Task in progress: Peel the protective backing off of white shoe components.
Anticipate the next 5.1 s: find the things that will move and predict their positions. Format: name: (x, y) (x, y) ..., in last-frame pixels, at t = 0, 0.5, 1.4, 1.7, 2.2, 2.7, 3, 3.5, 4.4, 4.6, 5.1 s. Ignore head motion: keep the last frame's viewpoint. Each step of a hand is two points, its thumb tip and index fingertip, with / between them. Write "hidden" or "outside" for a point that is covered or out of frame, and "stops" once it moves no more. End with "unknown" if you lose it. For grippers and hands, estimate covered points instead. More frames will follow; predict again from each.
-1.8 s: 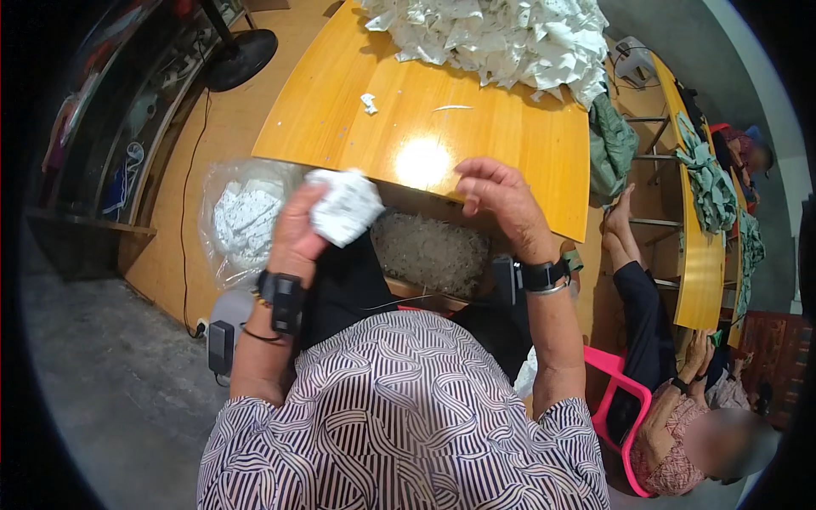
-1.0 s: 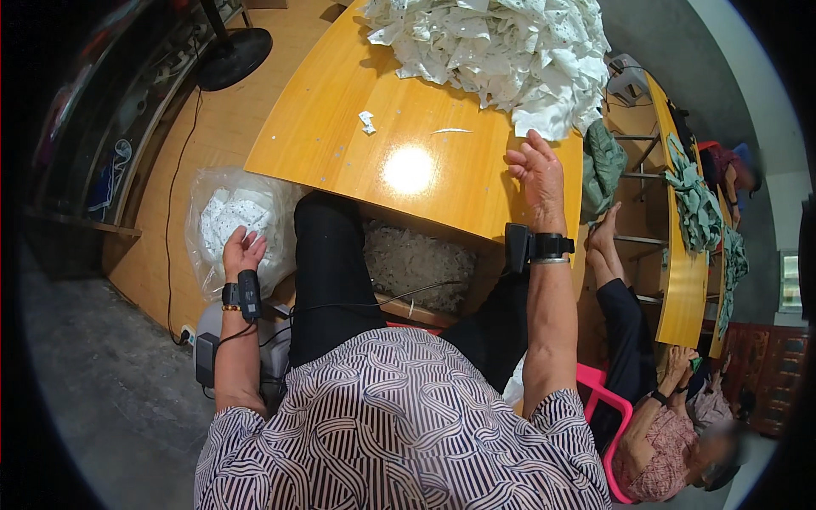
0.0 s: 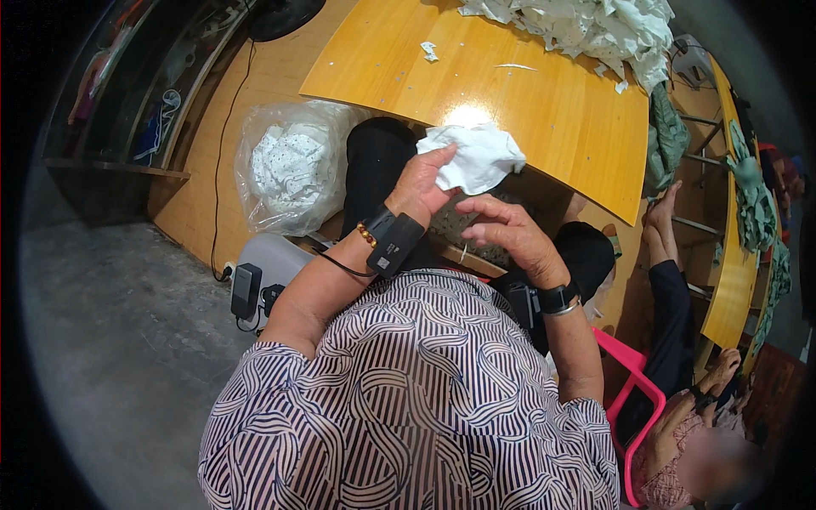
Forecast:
white speckled shoe component: (474, 157) (452, 168) (445, 187) (453, 185) (439, 202) (434, 239) (464, 217) (455, 197) (443, 185) (359, 143) (300, 151)
left hand: (456, 142)/(467, 134) (452, 156)/(463, 150) (463, 192)/(466, 174) (471, 214)/(473, 188) (459, 188)/(463, 182) (474, 227)/(474, 218) (476, 208)/(479, 214) (452, 193)/(464, 175) (429, 179)/(437, 159) (321, 131)/(332, 119) (294, 172)/(302, 175)
right hand: (476, 231)/(462, 208) (492, 170)/(472, 173) (498, 206)/(497, 188) (479, 191)/(473, 186) (491, 210)/(498, 204) (457, 197)/(464, 193) (483, 183)/(477, 185) (489, 189)/(481, 184) (459, 169)/(453, 158) (472, 148)/(464, 138) (567, 57)/(568, 53)

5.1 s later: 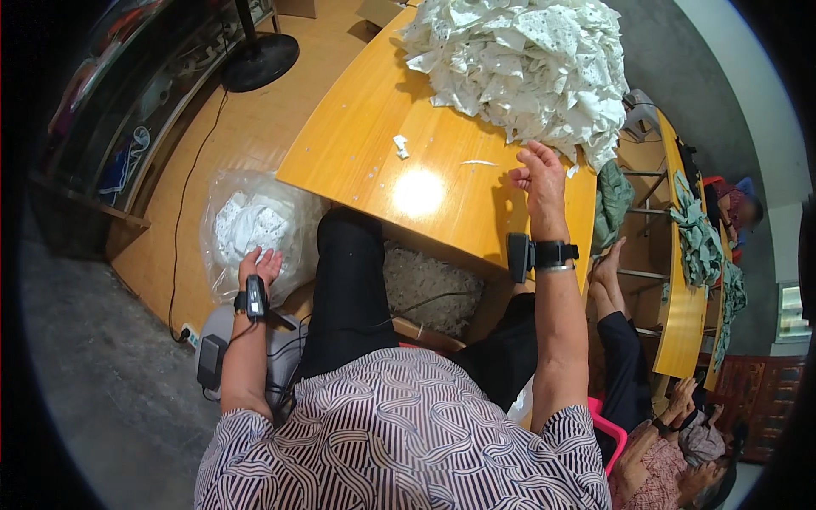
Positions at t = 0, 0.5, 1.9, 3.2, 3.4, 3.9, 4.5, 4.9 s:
white speckled shoe component: hidden (505, 120) (434, 280) (424, 290) (404, 270) (413, 265) (428, 259) (421, 270)
left hand: (254, 246)/(260, 249) (286, 238)/(296, 227) (436, 266)/(442, 254) (418, 254)/(426, 257) (390, 237)/(400, 238) (390, 236)/(404, 232) (393, 222)/(418, 216) (397, 226)/(417, 224)
right hand: (521, 150)/(522, 142) (513, 147)/(511, 154) (458, 285)/(455, 283) (450, 283)/(453, 278) (470, 282)/(471, 279) (454, 282)/(457, 276) (429, 290)/(418, 289) (431, 304)/(434, 282)

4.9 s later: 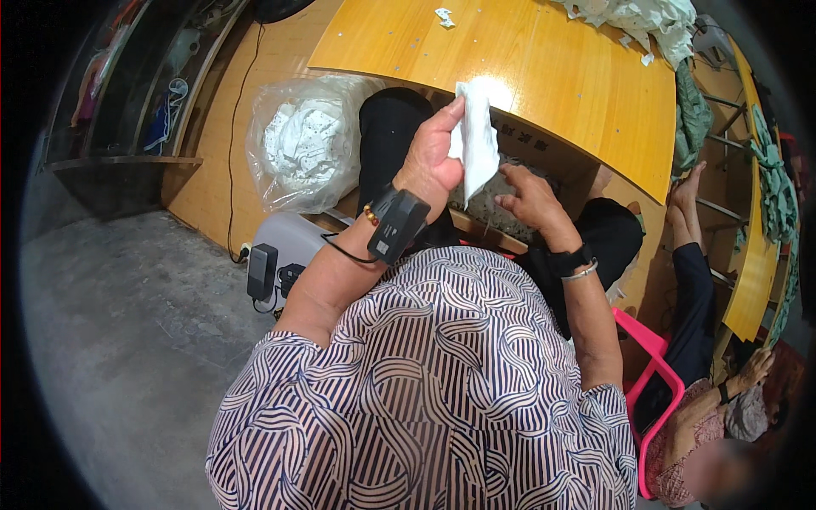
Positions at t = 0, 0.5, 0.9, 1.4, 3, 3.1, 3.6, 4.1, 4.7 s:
white speckled shoe component: (477, 140) (482, 177) (465, 174) (457, 173) (310, 113) (304, 117) (280, 125) hidden hidden
white speckled shoe component: hidden hidden hidden hidden hidden hidden hidden outside (553, 88)
left hand: (450, 99)/(474, 98) (472, 129)/(492, 132) (467, 158)/(480, 136) (459, 147)/(476, 131) (288, 105)/(295, 99) (281, 117)/(286, 113) (315, 101)/(325, 89) (438, 85)/(457, 77) (505, 105)/(529, 116)
right hand: (497, 194)/(500, 170) (522, 169)/(520, 166) (525, 172)/(527, 174) (490, 178)/(485, 134) (517, 183)/(520, 160) (511, 184)/(514, 162) (569, 39)/(569, 32) outside (577, 79)/(575, 72)

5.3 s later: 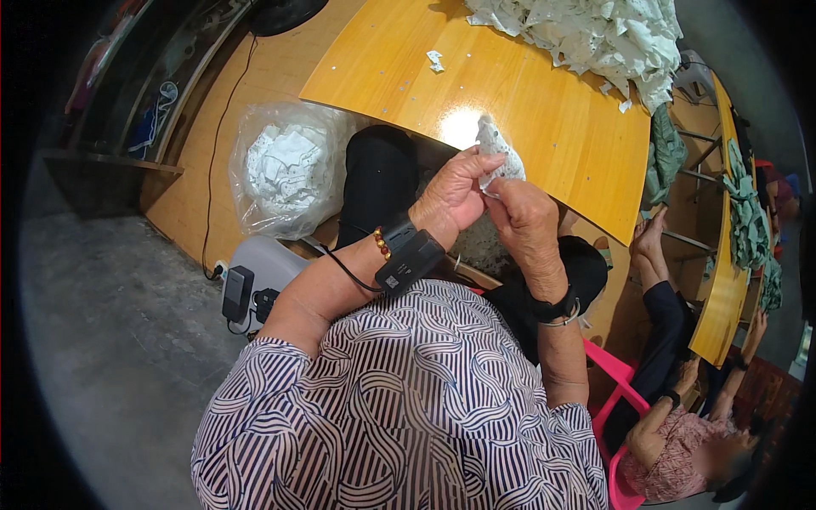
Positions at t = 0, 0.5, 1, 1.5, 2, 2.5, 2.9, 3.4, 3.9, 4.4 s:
white speckled shoe component: (498, 156) (483, 180) (493, 210) (470, 223) (459, 205) (456, 207) (461, 197) (472, 202) (486, 257) (464, 240)
left hand: (498, 156)/(504, 141) (473, 155)/(485, 142) (479, 165)/(500, 172) (478, 203)/(492, 195) (456, 172)/(472, 163) (448, 162)/(464, 160) (446, 153)/(461, 145) (441, 183)/(451, 165) (477, 228)/(497, 164) (478, 217)/(490, 210)
right hand: (496, 198)/(498, 190) (493, 230)/(491, 220) (519, 186)/(507, 180) (546, 188)/(540, 191) (510, 214)/(521, 214) (477, 217)/(487, 221) (481, 206)/(479, 190) (509, 187)/(501, 180) (471, 216)/(463, 209) (512, 189)/(494, 186)

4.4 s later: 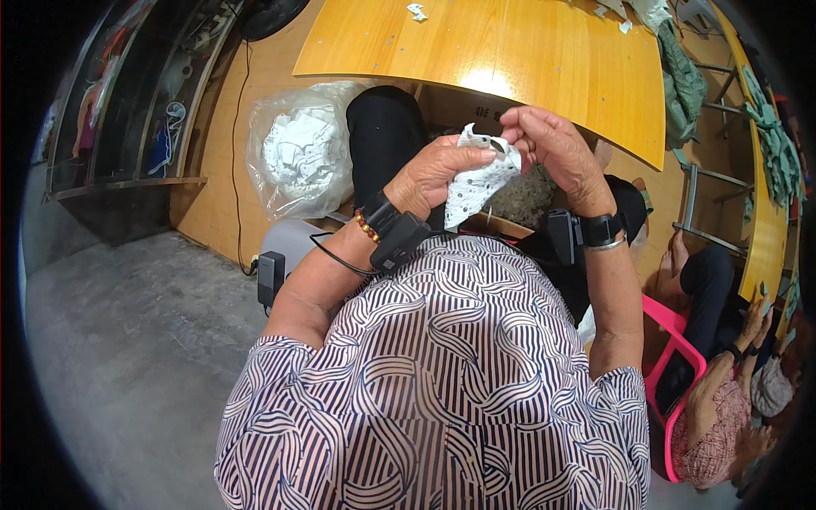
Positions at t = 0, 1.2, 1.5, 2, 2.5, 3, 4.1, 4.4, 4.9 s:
white speckled shoe component: (478, 176) (472, 148) (460, 144) (283, 132) (273, 135) hidden hidden hidden hidden
white speckled shoe component: hidden hidden hidden hidden hidden hidden (434, 32) (451, 48) (462, 64)
white speckled shoe component: hidden hidden hidden hidden hidden hidden (495, 5) (503, 4) (543, 37)
left hand: (493, 155)/(506, 148) (462, 134)/(474, 123) (462, 146)/(474, 123) (286, 137)/(294, 130) outside outside (449, 41)/(446, 34) (434, 38)/(431, 32) (469, 63)/(468, 36)
right hand: (523, 119)/(505, 122) (509, 120)/(504, 117) (501, 108)/(495, 102) (527, 93)/(523, 86) (545, 86)/(551, 78) (546, 89)/(551, 81) (536, 71)/(539, 58) (501, 44)/(503, 32) (566, 76)/(564, 68)

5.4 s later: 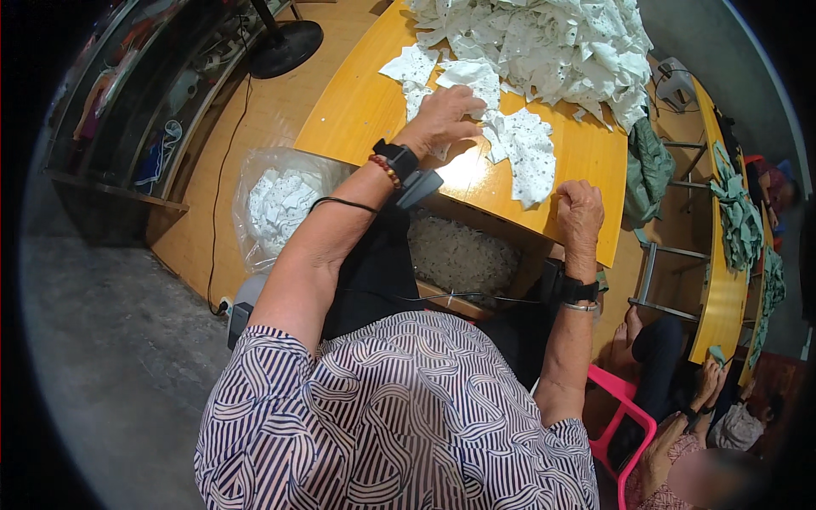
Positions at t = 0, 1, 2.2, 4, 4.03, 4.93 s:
white speckled shoe component: (446, 153) (431, 176) (456, 245) (354, 201) (340, 192) (291, 206)
left hand: (476, 132)/(480, 106) (395, 195)/(398, 191) (440, 228)/(456, 223) (330, 187)/(346, 172) (316, 182)/(332, 167) (384, 192)/(407, 185)
right hand: (564, 195)/(561, 189) (460, 198)/(450, 186) (488, 235)/(483, 229) (476, 235)/(471, 218) (477, 235)/(472, 218) (528, 200)/(533, 201)

